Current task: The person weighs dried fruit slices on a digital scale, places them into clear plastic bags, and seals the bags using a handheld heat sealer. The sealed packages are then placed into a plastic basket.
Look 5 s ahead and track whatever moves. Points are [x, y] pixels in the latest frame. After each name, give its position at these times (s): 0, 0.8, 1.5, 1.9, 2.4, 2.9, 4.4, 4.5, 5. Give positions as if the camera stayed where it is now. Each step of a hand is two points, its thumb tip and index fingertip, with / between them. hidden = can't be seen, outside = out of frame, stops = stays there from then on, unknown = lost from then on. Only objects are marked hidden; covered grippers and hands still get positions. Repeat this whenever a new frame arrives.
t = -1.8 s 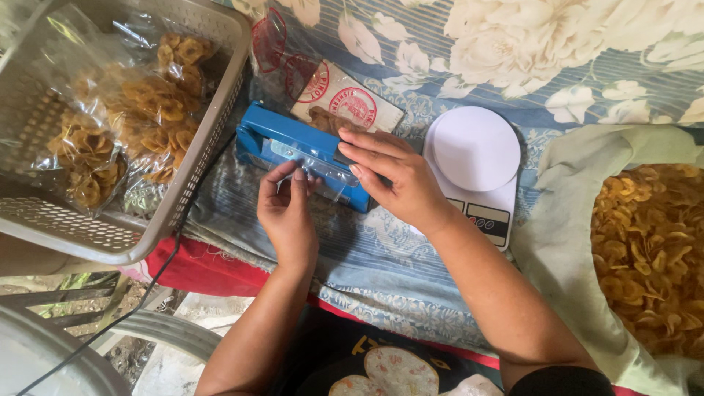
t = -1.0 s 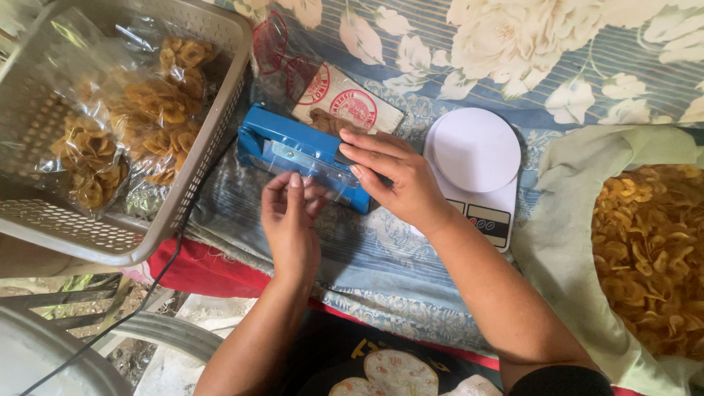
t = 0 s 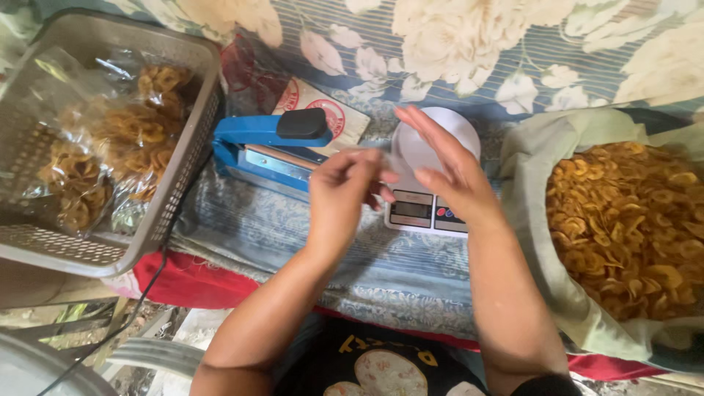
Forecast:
clear bag of banana chips: [368, 181] [455, 166] [453, 164] [458, 161] [293, 125] hidden [146, 135] stops
left hand: [370, 157]/[380, 157] [459, 150]/[467, 129] [458, 152]/[466, 135] [459, 149]/[467, 137] [254, 105]/[243, 88] unknown
right hand: [415, 175]/[410, 108] [468, 156]/[465, 137] [464, 161]/[466, 142] [467, 162]/[468, 145] [473, 151]/[464, 137] [384, 153]/[367, 135] [383, 137]/[369, 135] [377, 137]/[366, 136] [357, 142]/[351, 147]

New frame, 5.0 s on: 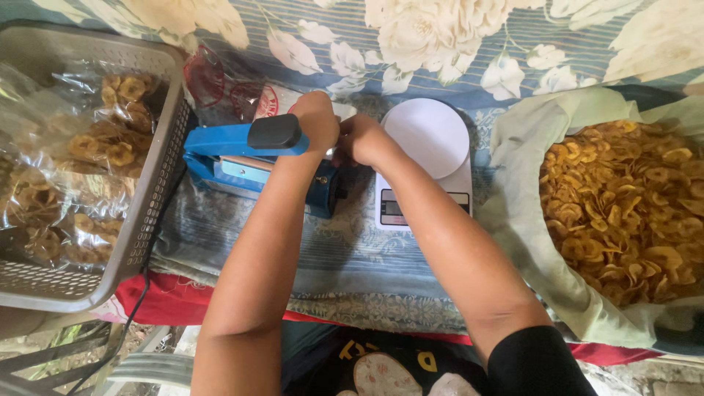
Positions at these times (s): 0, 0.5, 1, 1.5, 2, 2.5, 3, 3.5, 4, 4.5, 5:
pack of plastic bags with red logo: [288, 106] [307, 116] [299, 117] [301, 117] [310, 114] stops
clear plastic bag: hidden hidden [346, 114] [361, 115] [417, 94] [434, 77] [399, 9] [423, 15] [497, 80] [535, 95] [552, 144]
clear plastic bag: hidden hidden hidden hidden [418, 96] [438, 82] [384, 99] [371, 106] [384, 117] stops
left hand: [330, 115]/[324, 111] [321, 116]/[317, 110] [317, 118]/[310, 112] [316, 117]/[310, 111] [356, 78]/[343, 74] [372, 82]/[365, 73] outside outside/[354, 10] [479, 62]/[449, 69] [532, 82]/[514, 88] [537, 129]/[554, 122]
right hand: [337, 139]/[331, 145] [371, 122]/[368, 131] [347, 119]/[358, 102] [383, 94]/[384, 89] [466, 73]/[469, 46] [457, 90]/[475, 59] [390, 92]/[396, 63] [381, 90]/[388, 63] [501, 62]/[542, 35] [553, 78]/[570, 57] [590, 146]/[590, 134]

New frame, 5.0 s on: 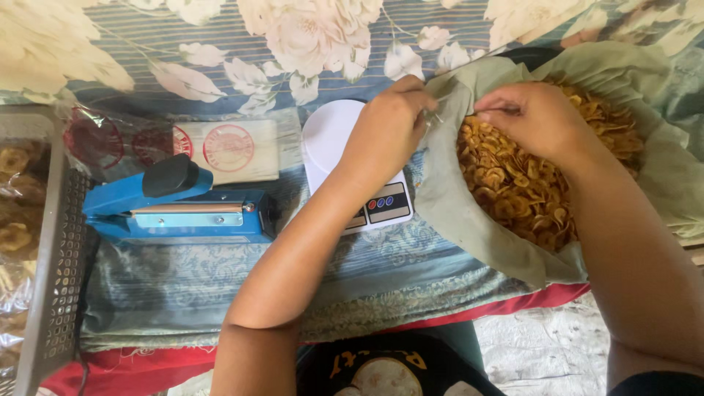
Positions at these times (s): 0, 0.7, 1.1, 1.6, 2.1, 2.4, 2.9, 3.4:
clear plastic bag: [438, 126] [440, 128] [438, 134] [414, 115] [423, 128] [432, 119] [435, 92] [428, 70]
dried banana slice: hidden [472, 109] [439, 118] [395, 126] [432, 179] [410, 146] hidden hidden
left hand: [421, 116]/[433, 107] [427, 133]/[442, 111] [419, 126]/[436, 104] [385, 105]/[413, 87] [396, 93]/[420, 83] [429, 115]/[412, 62] [456, 122]/[404, 25] [430, 99]/[400, 14]
right hand: [481, 117]/[479, 106] [492, 109]/[493, 98] [465, 130]/[446, 113] [423, 146]/[424, 133] [429, 105]/[442, 98] [446, 97]/[459, 91] [437, 68]/[450, 69] [524, 57]/[522, 48]

